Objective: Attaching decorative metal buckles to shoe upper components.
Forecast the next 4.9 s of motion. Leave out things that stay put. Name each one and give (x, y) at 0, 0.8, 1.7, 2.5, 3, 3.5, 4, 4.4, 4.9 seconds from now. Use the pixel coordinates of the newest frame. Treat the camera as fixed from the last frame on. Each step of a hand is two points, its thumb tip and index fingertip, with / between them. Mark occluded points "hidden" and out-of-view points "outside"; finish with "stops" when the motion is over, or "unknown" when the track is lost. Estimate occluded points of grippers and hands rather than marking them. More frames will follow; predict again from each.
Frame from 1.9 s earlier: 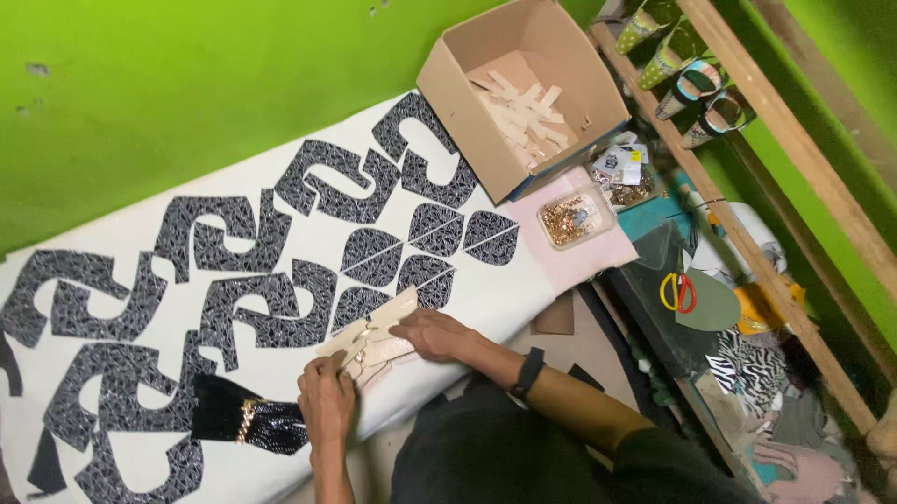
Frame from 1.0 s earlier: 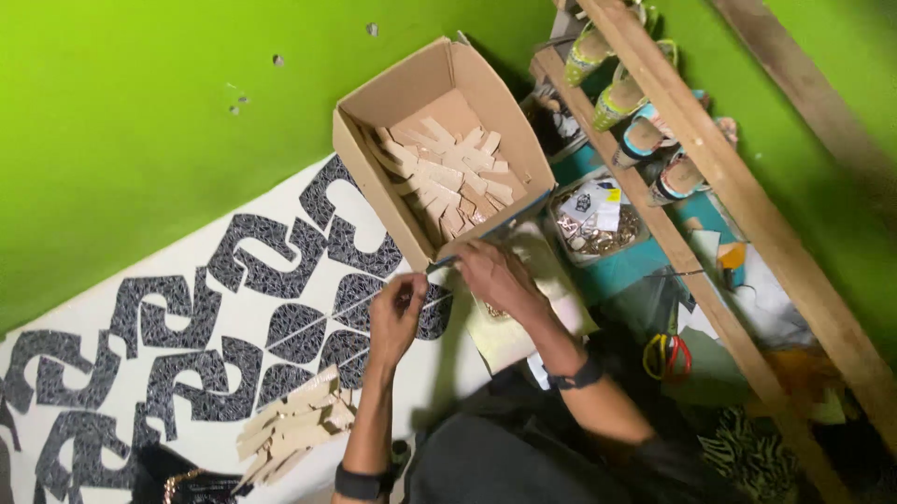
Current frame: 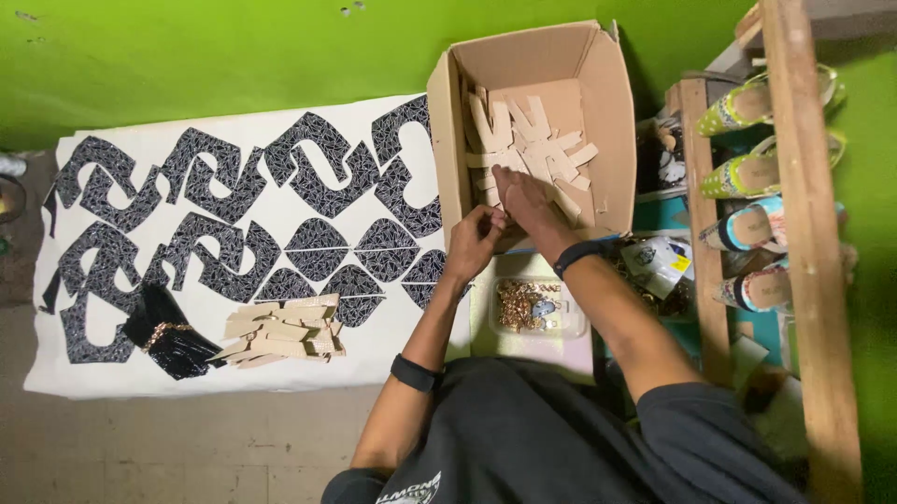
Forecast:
beige H-shaped shoe upper: hidden (534, 211) (490, 291) (485, 307) (486, 309) stops
left hand: (500, 222)/(498, 214) (502, 227)/(508, 219) (490, 309)/(492, 295) (486, 324)/(487, 301) (487, 326)/(488, 303) (490, 329)/(491, 303) stops
right hand: (498, 182)/(501, 181) (552, 249)/(552, 239) (563, 319)/(560, 311) (558, 319)/(551, 301) (554, 332)/(556, 315) (562, 319)/(549, 307) (559, 314)/(551, 306) (551, 317)/(551, 312) (555, 310)/(548, 297)

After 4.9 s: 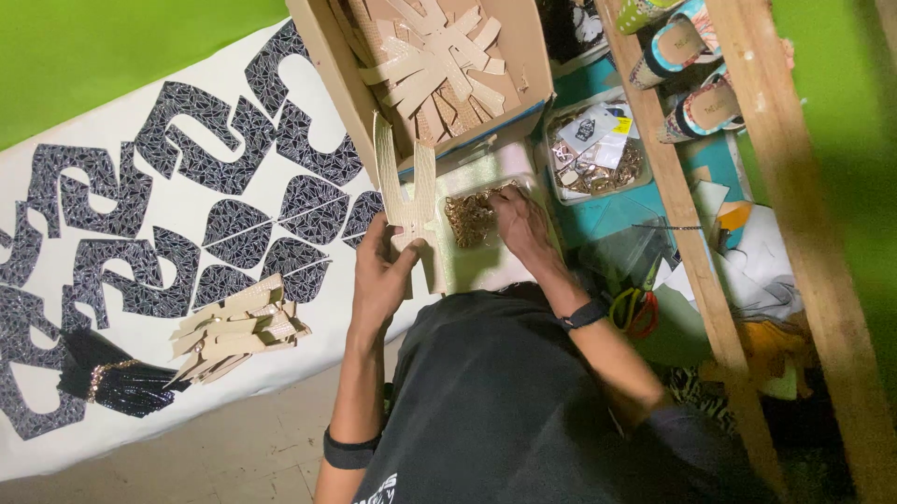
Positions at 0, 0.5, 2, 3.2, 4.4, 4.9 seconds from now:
beige H-shaped shoe upper: (412, 225) (411, 225) (414, 227) (415, 228) (492, 254) (466, 252)
small gold metal buckle: hidden hidden hidden (491, 214) (526, 297) (507, 279)
left hand: (421, 243)/(415, 216) (418, 242)/(413, 216) (421, 246)/(416, 221) (421, 246)/(416, 220) (521, 302)/(493, 240) (494, 292)/(451, 221)
right hand: (502, 208)/(491, 197) (505, 205)/(496, 188) (497, 211)/(487, 202) (496, 218)/(498, 213) (542, 291)/(542, 276) (532, 297)/(528, 280)

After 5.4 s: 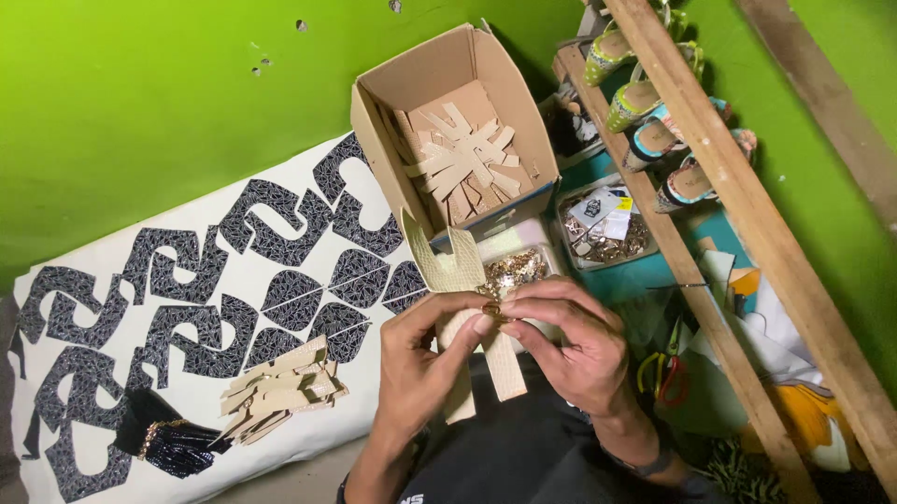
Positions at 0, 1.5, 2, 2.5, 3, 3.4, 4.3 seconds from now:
beige H-shaped shoe upper: (464, 291) (466, 299) (462, 299) (462, 303) (463, 303) (458, 291) (437, 252)
small gold metal buckle: (491, 309) (501, 326) (497, 331) (500, 338) (500, 341) (492, 322) (545, 289)
left hand: (483, 322)/(483, 302) (484, 330)/(491, 311) (484, 337)/(483, 312) (481, 339)/(488, 319) (479, 341)/(488, 324) (480, 328)/(485, 303) (436, 279)/(376, 219)
right hand: (506, 321)/(516, 299) (509, 340)/(530, 313) (510, 341)/(520, 320) (509, 346)/(530, 321) (511, 348)/(525, 322) (502, 337)/(510, 315) (554, 293)/(547, 269)

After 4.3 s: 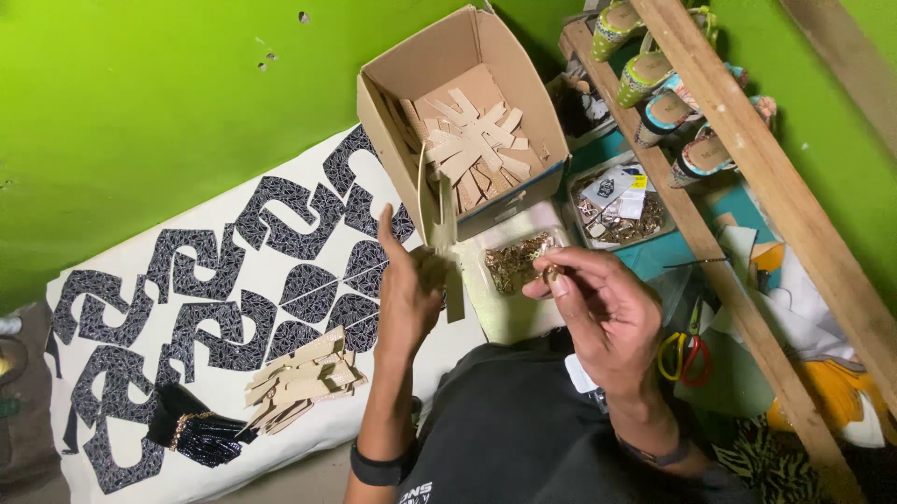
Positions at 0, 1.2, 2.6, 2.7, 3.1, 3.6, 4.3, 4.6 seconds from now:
beige H-shaped shoe upper: (440, 241) (472, 273) (262, 350) (232, 351) (174, 398) (174, 425) (212, 439) (242, 443)
small gold metal buckle: (551, 274) (486, 289) (276, 392) (246, 391) (193, 432) (190, 471) (223, 493) (230, 498)
left hand: (440, 269)/(378, 208) (478, 299)/(462, 259) (260, 398)/(245, 348) (237, 395)/(211, 347) (194, 433)/(166, 396) (178, 479)/(145, 450) (202, 491)/(180, 465) outside/(168, 487)
right hand: (560, 278)/(553, 254) (490, 306)/(501, 268) (290, 409)/(282, 367) (267, 415)/(245, 372) (210, 449)/(160, 428) (227, 471)/(178, 457) (250, 490)/(223, 479) (275, 477)/(258, 462)

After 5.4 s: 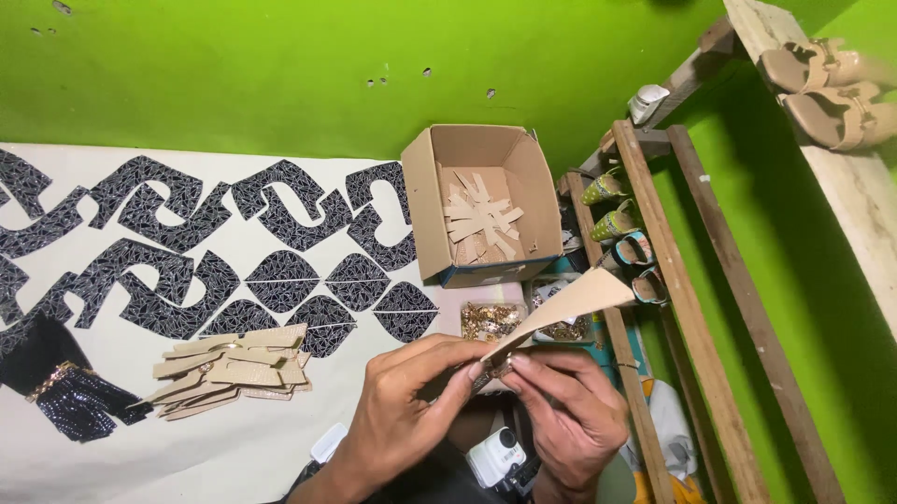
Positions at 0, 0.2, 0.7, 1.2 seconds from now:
beige H-shaped shoe upper: (526, 330) (535, 339) (519, 322) (498, 312)
small gold metal buckle: (493, 368) (496, 368) (501, 354) (500, 344)
left hand: (476, 371)/(486, 342) (475, 369)/(488, 346) (488, 368)/(490, 333) (487, 352)/(491, 326)
right hand: (506, 375)/(522, 354) (511, 373)/(525, 360) (515, 363)/(532, 342) (506, 350)/(515, 322)

